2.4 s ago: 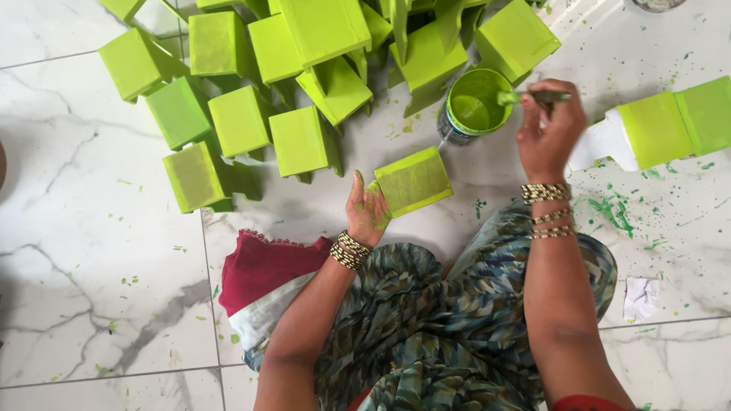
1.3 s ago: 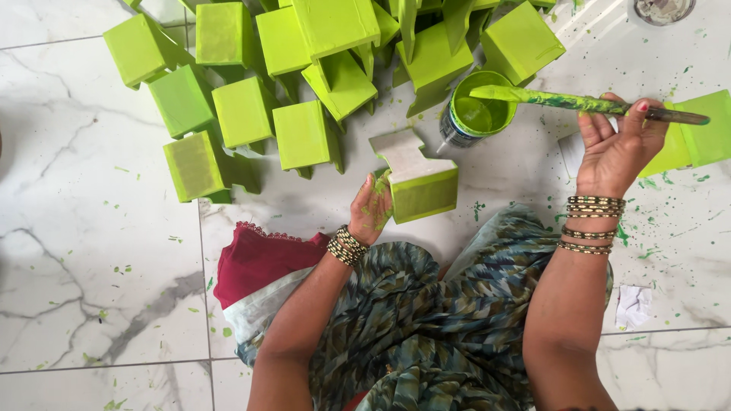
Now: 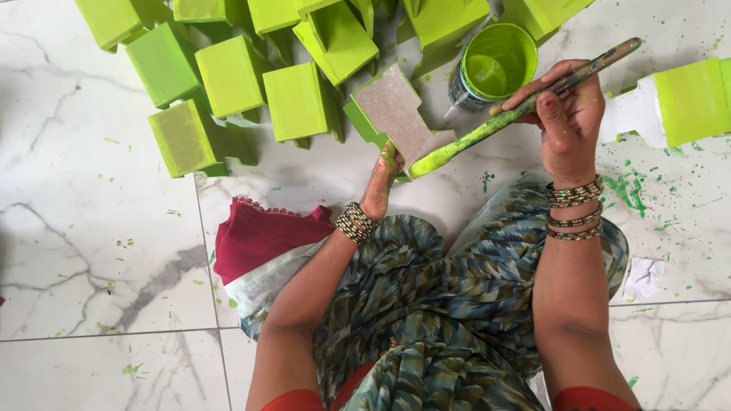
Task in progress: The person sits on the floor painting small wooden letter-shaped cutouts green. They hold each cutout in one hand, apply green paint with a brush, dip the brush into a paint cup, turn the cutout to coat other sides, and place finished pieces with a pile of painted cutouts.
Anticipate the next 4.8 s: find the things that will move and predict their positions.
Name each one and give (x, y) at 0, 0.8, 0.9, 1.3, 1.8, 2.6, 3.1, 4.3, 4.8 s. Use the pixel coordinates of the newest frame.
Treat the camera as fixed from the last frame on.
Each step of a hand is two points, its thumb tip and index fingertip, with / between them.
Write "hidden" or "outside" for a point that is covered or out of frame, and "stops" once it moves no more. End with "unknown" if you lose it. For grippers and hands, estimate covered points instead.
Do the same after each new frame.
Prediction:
paint-covered paintbrush: (525, 107) (552, 105) (538, 110) (551, 104) (540, 111) (619, 98) (616, 98) (529, 113) (575, 53)
left hand: (381, 159)/(394, 139) (376, 165)/(388, 143) (377, 163)/(389, 143) (376, 160)/(390, 141) (383, 165)/(400, 151) (381, 166)/(400, 146) (386, 169)/(398, 141) (387, 153)/(401, 127) (370, 137)/(394, 123)
right hand: (548, 91)/(552, 85) (569, 93)/(575, 86) (564, 94)/(568, 87) (568, 90)/(572, 85) (563, 98)/(570, 92) (644, 84)/(652, 83) (640, 83)/(647, 82) (534, 108)/(558, 102) (575, 46)/(598, 50)

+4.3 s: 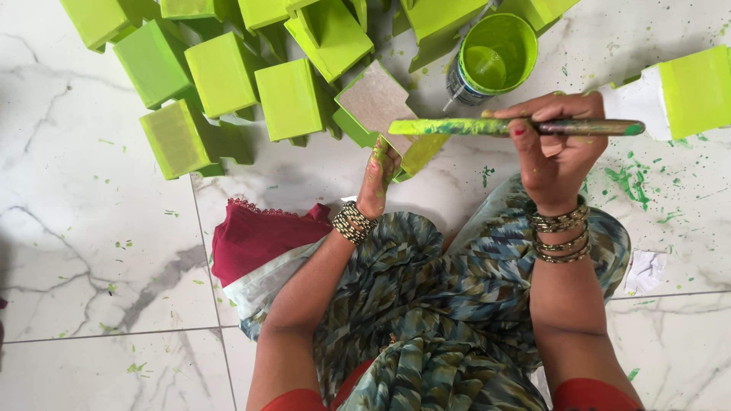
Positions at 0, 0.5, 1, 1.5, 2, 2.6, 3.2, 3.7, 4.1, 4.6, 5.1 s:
notched wooden cutout: (388, 118) (384, 114) (374, 93) (369, 137) (373, 131) (394, 122) (383, 112) stops
paint-covered paintbrush: (516, 127) (566, 60) (519, 10) (530, 77) (553, 79) (601, 88) (537, 108) (508, 118) (476, 120) (481, 131) (475, 116)
left hand: (372, 163)/(388, 133) (355, 145)/(381, 129) (345, 121)/(372, 120) (343, 158)/(363, 173) (349, 157)/(370, 172) (355, 153)/(395, 145) (349, 144)/(389, 140) (347, 144)/(384, 129) (350, 146)/(386, 131) (344, 147)/(380, 129) (344, 150)/(379, 131)
right hand: (521, 122)/(548, 115) (566, 53)/(591, 57) outside/(523, 3) (520, 68)/(526, 66) (543, 70)/(560, 73) (633, 68)/(649, 68) (527, 95)/(554, 89) (502, 104)/(528, 102) (476, 115)/(500, 112) (478, 124)/(501, 122) (475, 110)/(498, 109)

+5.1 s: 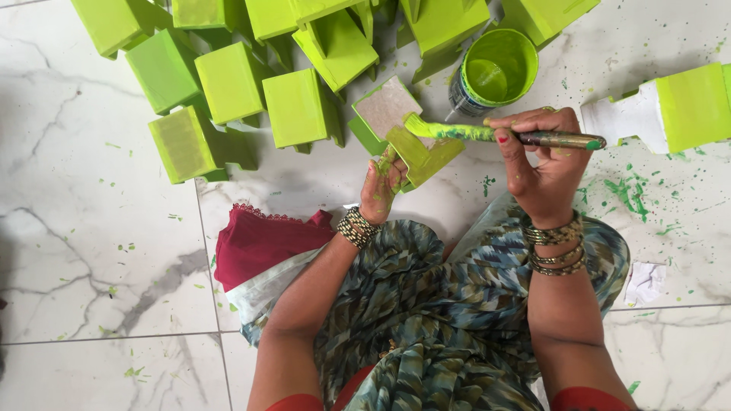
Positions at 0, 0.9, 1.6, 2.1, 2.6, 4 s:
notched wooden cutout: (403, 131) (396, 124) (396, 129) (400, 136) (386, 133) (376, 141)
paint-covered paintbrush: (505, 136) (544, 135) (564, 148) (474, 137) (554, 100) (547, 110)
left hand: (369, 162)/(401, 144) (361, 157)/(385, 180) (360, 157)/(393, 161) (366, 167)/(396, 155) (356, 160)/(378, 173) (351, 167)/(376, 151)
right hand: (505, 131)/(526, 130) (539, 128)/(564, 125) (556, 129)/(584, 130) (473, 137)/(500, 134) (552, 93)/(576, 93) (553, 93)/(578, 94)

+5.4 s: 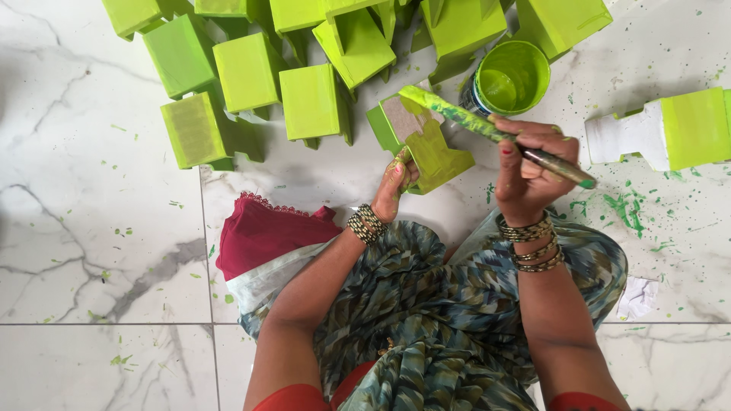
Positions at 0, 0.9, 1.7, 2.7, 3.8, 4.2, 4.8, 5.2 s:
paint-covered paintbrush: (497, 135) (503, 158) (481, 151) (494, 171) (522, 144) (529, 141) (515, 142) (519, 135)
left hand: (398, 163)/(418, 144) (397, 164)/(415, 141) (400, 168)/(417, 147) (394, 163)/(416, 143) (408, 165)/(430, 163) (405, 163)/(425, 145) (406, 168)/(424, 151) (404, 167)/(421, 152)
right hand: (505, 141)/(530, 135) (509, 154)/(532, 153) (489, 159)/(513, 157) (498, 164)/(517, 165) (522, 148)/(548, 147) (531, 145)/(556, 143) (520, 146)/(547, 143) (526, 137)/(551, 135)

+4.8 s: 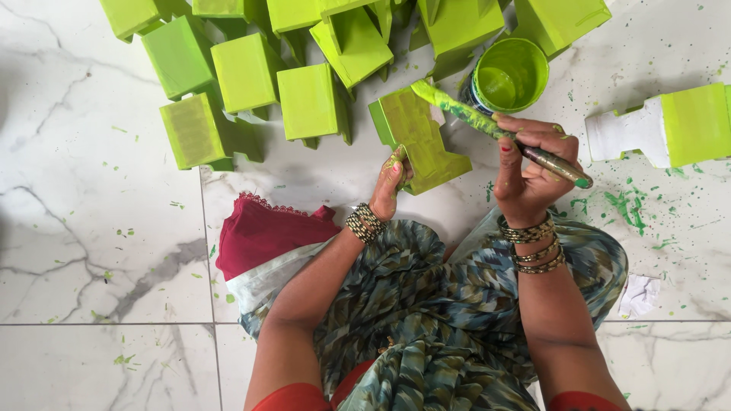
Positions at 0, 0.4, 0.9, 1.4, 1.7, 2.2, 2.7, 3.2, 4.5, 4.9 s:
paint-covered paintbrush: (501, 134) (506, 126) (510, 136) (531, 120) (537, 131) (523, 126) (550, 140) (506, 151) (478, 148) (506, 149)
left hand: (397, 163)/(416, 146) (396, 162)/(414, 147) (388, 159)/(406, 144) (397, 157)/(414, 149) (394, 159)/(410, 148) (395, 160)/(410, 147) (388, 155)/(406, 148) (397, 164)/(412, 154) (392, 160)/(408, 172) (390, 163)/(417, 159)
right hand: (506, 137)/(533, 133) (512, 128)/(538, 126) (513, 131)/(535, 134) (541, 120)/(566, 118) (544, 126)/(567, 127) (528, 126)/(552, 124) (556, 131)/(577, 133) (510, 146)/(530, 147) (477, 152)/(497, 153) (505, 148)/(523, 152)

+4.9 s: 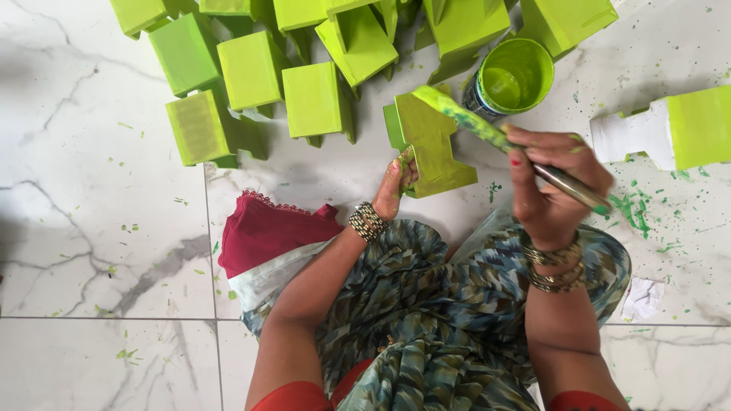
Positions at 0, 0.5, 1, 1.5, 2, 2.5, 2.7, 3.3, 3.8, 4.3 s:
paint-covered paintbrush: (511, 148) (514, 195) (517, 194) (509, 187) (500, 204) (524, 149) (510, 165) (501, 162) (500, 155) (490, 161)
left hand: (395, 162)/(421, 158) (391, 160)/(421, 155) (391, 152)/(414, 171) (389, 152)/(419, 156) (385, 154)/(412, 170) (385, 157)/(416, 162) (381, 156)/(407, 170) (392, 157)/(412, 177) (394, 156)/(416, 169) (391, 156)/(409, 173)
right hand: (509, 148)/(527, 151) (505, 185)/(520, 187) (507, 197)/(522, 193) (498, 190)/(512, 187) (494, 209)/(505, 204) (525, 152)/(542, 156) (507, 163)/(521, 166) (499, 165)/(514, 166) (501, 154)/(517, 157) (490, 164)/(503, 166)

